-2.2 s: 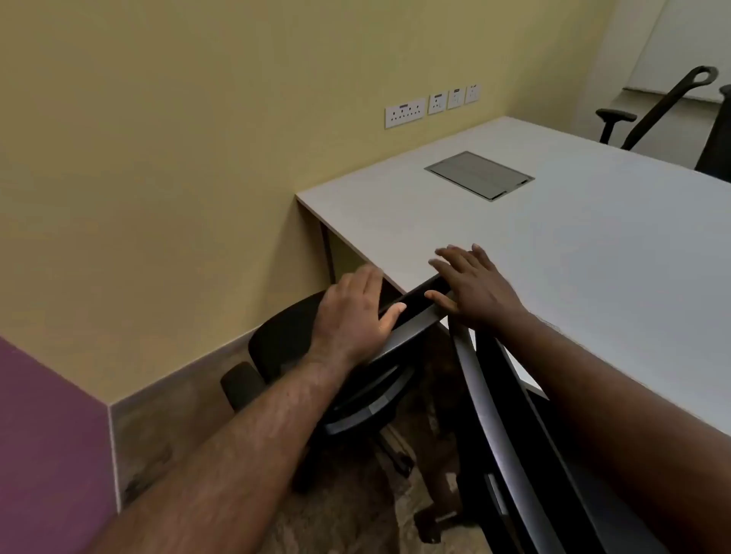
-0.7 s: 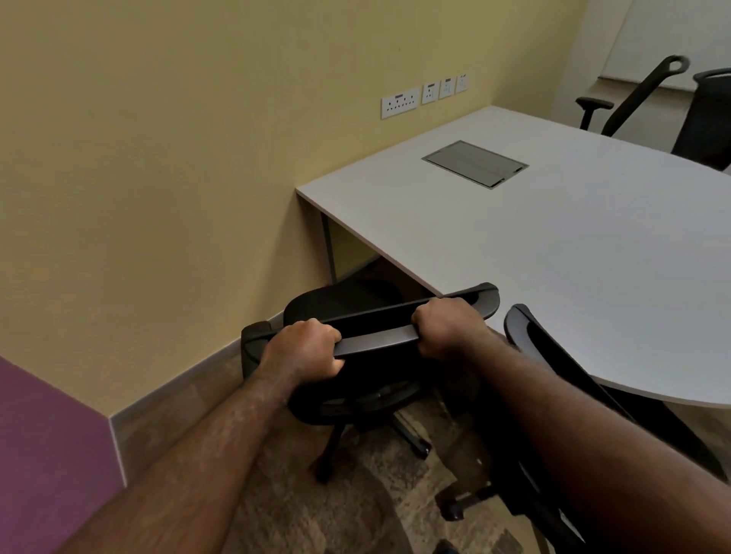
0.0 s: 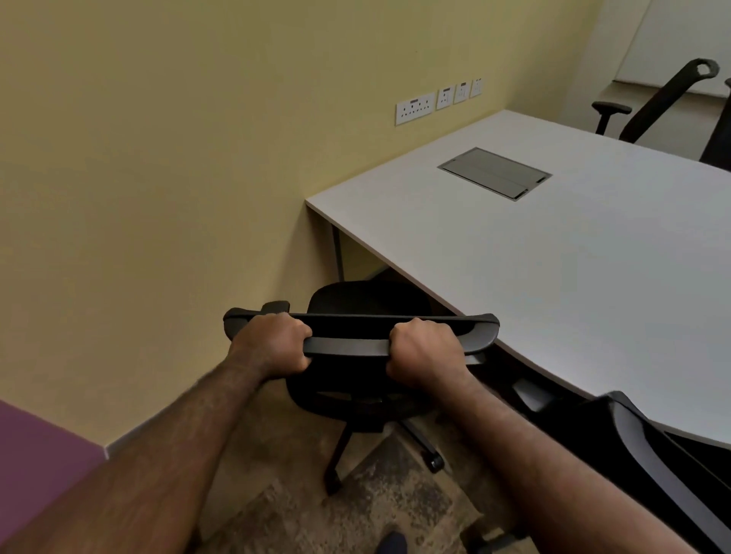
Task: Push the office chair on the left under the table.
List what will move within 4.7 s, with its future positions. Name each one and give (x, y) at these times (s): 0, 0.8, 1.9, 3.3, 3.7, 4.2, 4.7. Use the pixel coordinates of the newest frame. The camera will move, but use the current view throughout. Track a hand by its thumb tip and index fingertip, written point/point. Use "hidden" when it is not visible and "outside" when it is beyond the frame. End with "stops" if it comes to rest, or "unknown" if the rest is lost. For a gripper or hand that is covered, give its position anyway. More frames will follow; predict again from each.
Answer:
black mesh-back office chair: (356, 379) (318, 302) (338, 266) (352, 257) (414, 304) stops
left hand: (308, 353)/(302, 351) (278, 272)/(277, 267) (302, 217)/(304, 214) (312, 194)/(317, 191) (321, 192)/(333, 168) (417, 227)/(447, 192) (604, 381)/(662, 322)
right hand: (394, 351)/(402, 353) (332, 283)/(334, 285) (354, 240)/(355, 240) (352, 219)/(355, 218) (336, 211)/(373, 195) (458, 297)/(530, 287) (697, 544)/outside

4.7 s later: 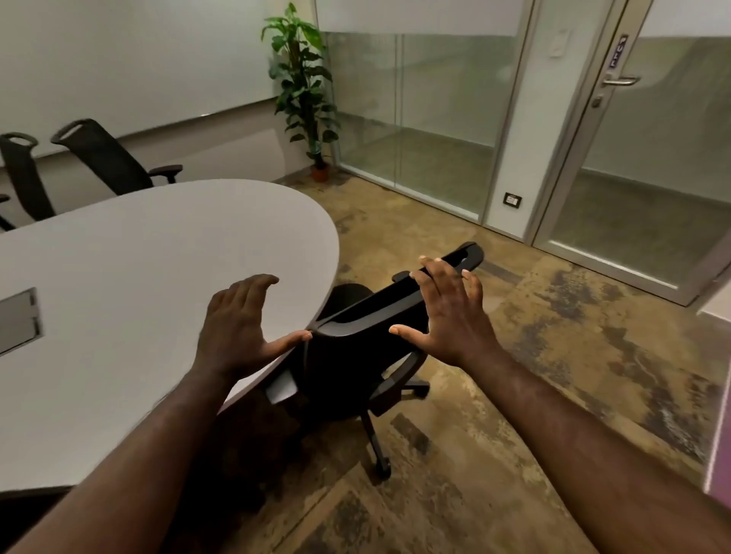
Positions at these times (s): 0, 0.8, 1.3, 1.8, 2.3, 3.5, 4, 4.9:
black mesh-back office chair: (365, 354) (365, 354) (398, 334) (403, 327) (400, 307) (388, 283) (364, 295) (358, 296)
left hand: (307, 331)/(274, 283) (402, 275)/(383, 243) (424, 311)/(394, 303) (401, 311)/(390, 311) (399, 289)/(391, 291) (395, 267)/(386, 272) (357, 289)/(348, 291) (348, 294)/(340, 296)
right hand: (393, 325)/(418, 275) (442, 296)/(447, 253) (457, 284)/(457, 275) (453, 273)/(453, 266) (442, 252)/(442, 245) (409, 228)/(407, 220) (385, 241)/(385, 233) (374, 247)/(376, 239)

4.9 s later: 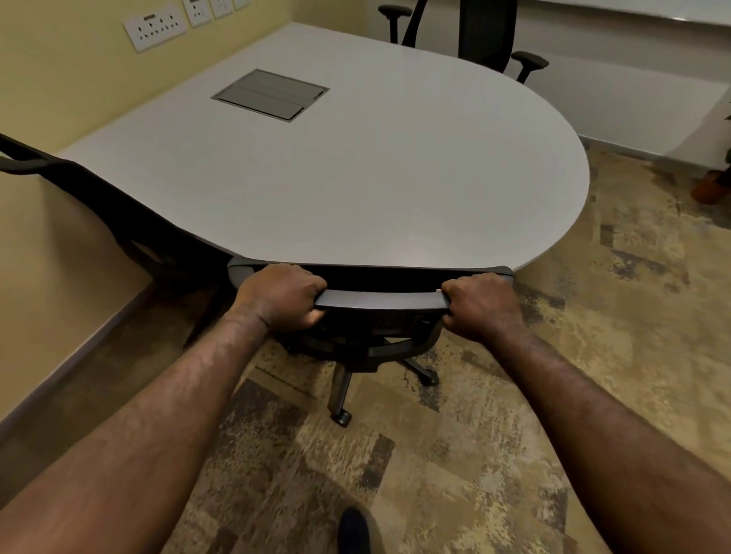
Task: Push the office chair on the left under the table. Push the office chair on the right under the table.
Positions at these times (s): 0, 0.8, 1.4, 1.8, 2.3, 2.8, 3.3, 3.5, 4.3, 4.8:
black mesh-back office chair: (368, 326) (445, 342) (455, 326) (451, 315) (447, 303) (449, 306) (389, 317) (389, 317) (389, 317) hidden
left hand: (323, 308)/(311, 300) (402, 321)/(388, 316) (422, 306)/(409, 301) (416, 292)/(405, 289) (415, 279)/(401, 275) (433, 291)/(410, 282) (496, 266)/(477, 206) (544, 250)/(533, 181) outside outside
right hand: (444, 311)/(453, 306) (524, 330)/(535, 322) (538, 305)/(550, 297) (530, 292)/(539, 283) (526, 278)/(534, 271) (523, 288)/(534, 272) (551, 277)/(598, 209) (626, 256)/(689, 205) outside outside

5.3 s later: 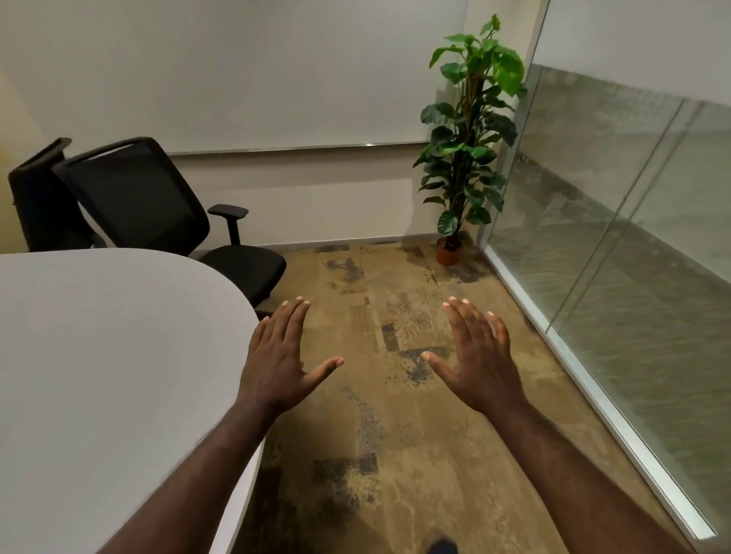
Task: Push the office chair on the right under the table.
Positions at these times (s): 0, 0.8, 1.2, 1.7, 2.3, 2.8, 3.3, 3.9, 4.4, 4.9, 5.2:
left hand: (341, 357)/(308, 301) (338, 232)/(309, 211) (320, 206)/(296, 192) (308, 180)/(283, 170) (282, 164)/(259, 160) (262, 155)/(239, 153) (244, 146)/(219, 146) (199, 146)/(175, 149) (168, 140)/(145, 141) (145, 132)/(125, 133) (140, 130)/(119, 130)
right hand: (426, 352)/(447, 305) (382, 224)/(385, 201) (356, 198)/(358, 180) (338, 171)/(335, 156) (307, 152)/(303, 144) (281, 144)/(275, 137) (252, 134)/(243, 129) (200, 135)/(186, 128) (159, 138)/(142, 130) (126, 145)/(105, 136) (118, 144)/(95, 133)

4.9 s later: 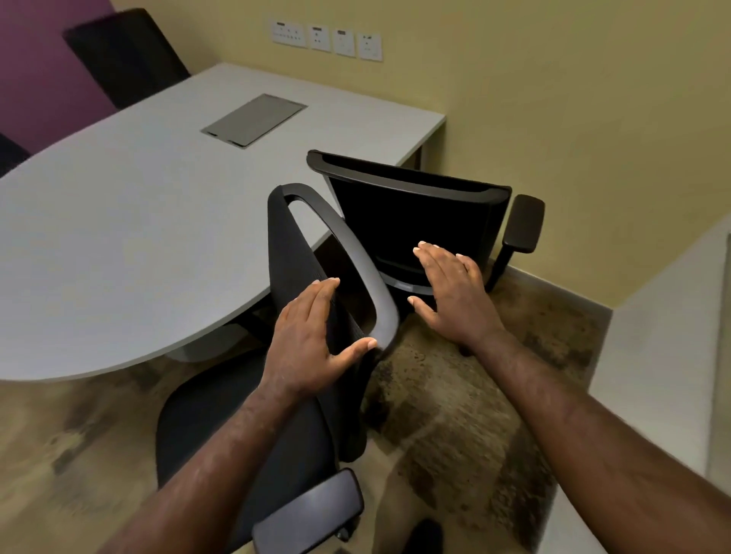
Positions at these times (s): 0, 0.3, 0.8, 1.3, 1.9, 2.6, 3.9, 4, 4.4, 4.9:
black mesh-back office chair: (303, 354) (303, 354) (303, 354) (302, 365) (310, 379) (298, 410) (255, 450) (255, 445) (248, 406) (238, 372)
left hand: (372, 337)/(335, 275) (370, 320)/(330, 259) (400, 268)/(346, 229) (378, 266)/(355, 267) (385, 313)/(369, 311) (346, 449)/(330, 454) outside (129, 550)/(120, 549) (120, 473)/(115, 472) (116, 398)/(106, 401)
right hand: (412, 297)/(420, 248) (394, 276)/(398, 224) (365, 241)/(350, 195) (328, 223)/(317, 218) (346, 251)/(341, 243) (358, 342)/(363, 334) (301, 440)/(297, 427) (292, 430)/(290, 417) (278, 383)/(276, 369) (243, 332)/(247, 323)

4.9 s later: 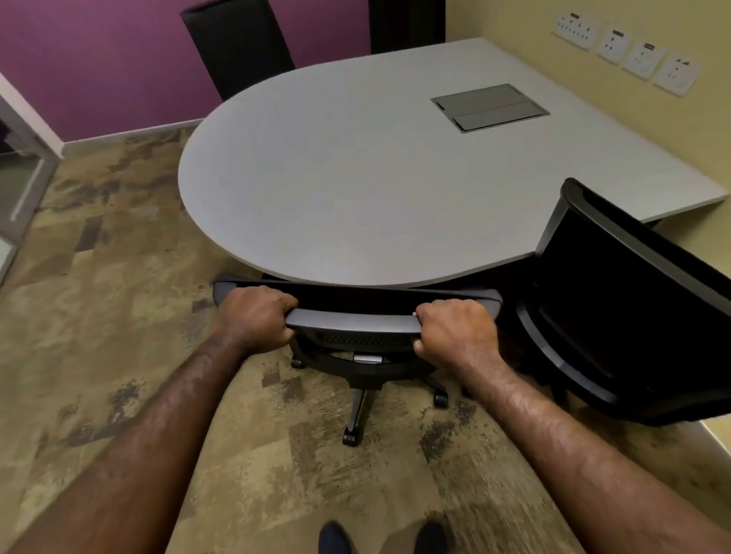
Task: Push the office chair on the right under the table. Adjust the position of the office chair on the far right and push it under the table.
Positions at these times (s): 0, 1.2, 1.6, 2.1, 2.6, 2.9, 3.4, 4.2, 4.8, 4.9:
black mesh-back office chair: (363, 343) (358, 354) (343, 360) (333, 330) (333, 311) (339, 304) (339, 298) (350, 305) stops
left hand: (292, 323)/(286, 322) (280, 344)/(275, 336) (255, 351)/(252, 345) (234, 306)/(227, 300) (240, 281)/(236, 272) (254, 269)/(251, 263) (258, 260)/(252, 253) (300, 269)/(290, 229) (509, 257)/(509, 187) (545, 259)/(547, 187)
right hand: (419, 335)/(428, 330) (415, 365)/(423, 348) (400, 361)/(406, 346) (356, 314)/(365, 303) (351, 293)/(360, 288) (364, 281)/(369, 274) (369, 270)/(374, 263) (372, 273)/(399, 220) (594, 297)/(675, 244) (632, 301)/(714, 251)

